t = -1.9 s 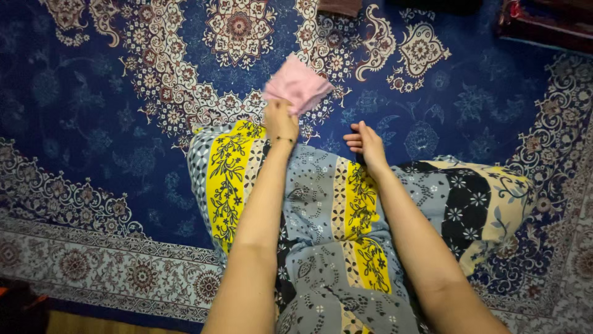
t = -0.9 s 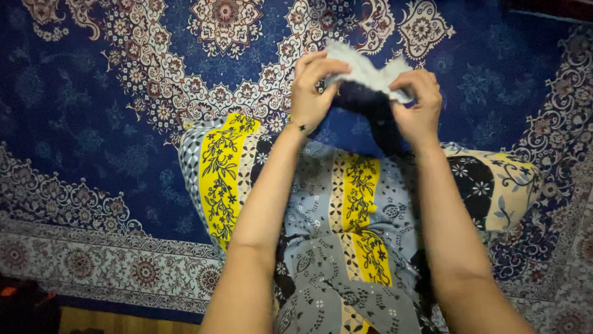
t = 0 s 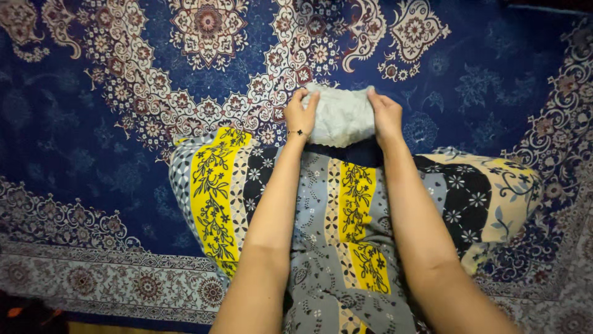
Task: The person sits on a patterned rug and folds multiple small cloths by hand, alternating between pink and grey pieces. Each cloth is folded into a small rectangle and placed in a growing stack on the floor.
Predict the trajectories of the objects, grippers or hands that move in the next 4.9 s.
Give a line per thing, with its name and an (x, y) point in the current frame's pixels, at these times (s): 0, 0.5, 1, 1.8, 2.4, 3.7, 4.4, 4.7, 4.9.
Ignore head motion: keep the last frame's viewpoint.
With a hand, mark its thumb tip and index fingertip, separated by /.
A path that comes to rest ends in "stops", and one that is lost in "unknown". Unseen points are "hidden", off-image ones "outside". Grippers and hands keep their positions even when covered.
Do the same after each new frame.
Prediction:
small pink and grey cloth: (340, 116) (344, 113) (342, 106) (346, 109) (340, 104) stops
left hand: (317, 95)/(309, 94) (310, 90)/(303, 86) (308, 104)/(298, 91) (334, 120)/(328, 78) (313, 136)/(316, 127) (305, 98)/(301, 98) (338, 122)/(342, 101) (342, 131)/(340, 99) (328, 128)/(312, 90)
right hand: (370, 93)/(369, 98) (374, 96)/(387, 80) (377, 104)/(394, 79) (366, 95)/(381, 60) (369, 129)/(368, 125) (372, 93)/(378, 92) (334, 115)/(343, 87) (357, 104)/(377, 78) (361, 100)/(385, 72)

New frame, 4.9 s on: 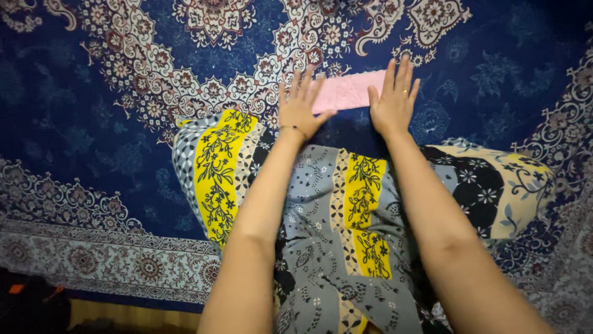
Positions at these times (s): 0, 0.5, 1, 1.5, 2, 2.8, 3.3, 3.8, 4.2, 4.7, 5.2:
small pink and grey cloth: (350, 91) (350, 88) (333, 89) (330, 91) (332, 87) outside outside outside outside outside outside
left hand: (334, 113)/(319, 73) (364, 132)/(362, 98) (321, 96)/(321, 97) (316, 102)/(315, 88) (314, 103)/(311, 81) (297, 91)/(284, 75) outside outside outside outside outside
right hand: (370, 85)/(397, 57) (383, 92)/(392, 94) (329, 118)/(326, 105) (329, 112)/(327, 87) (350, 86)/(364, 68) outside outside outside outside outside outside

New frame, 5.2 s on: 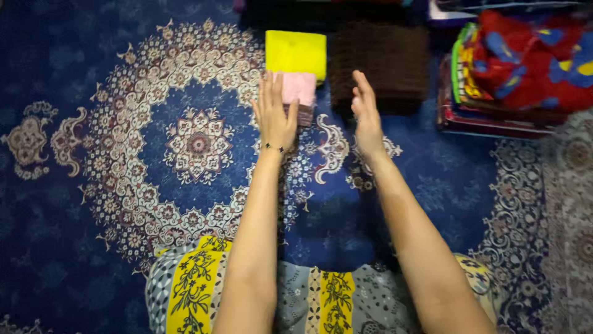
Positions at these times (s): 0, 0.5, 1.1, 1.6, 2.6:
small pink and grey cloth: (295, 88) (277, 63) stops
left hand: (297, 99)/(277, 73) (318, 106)/(323, 86) (331, 87)/(356, 75) (340, 105)/(373, 86) (331, 135)/(363, 115)
right hand: (357, 99)/(358, 72) (494, 108)/(476, 74) (505, 82)/(479, 55) (490, 116)/(463, 84) (497, 143)/(471, 110)

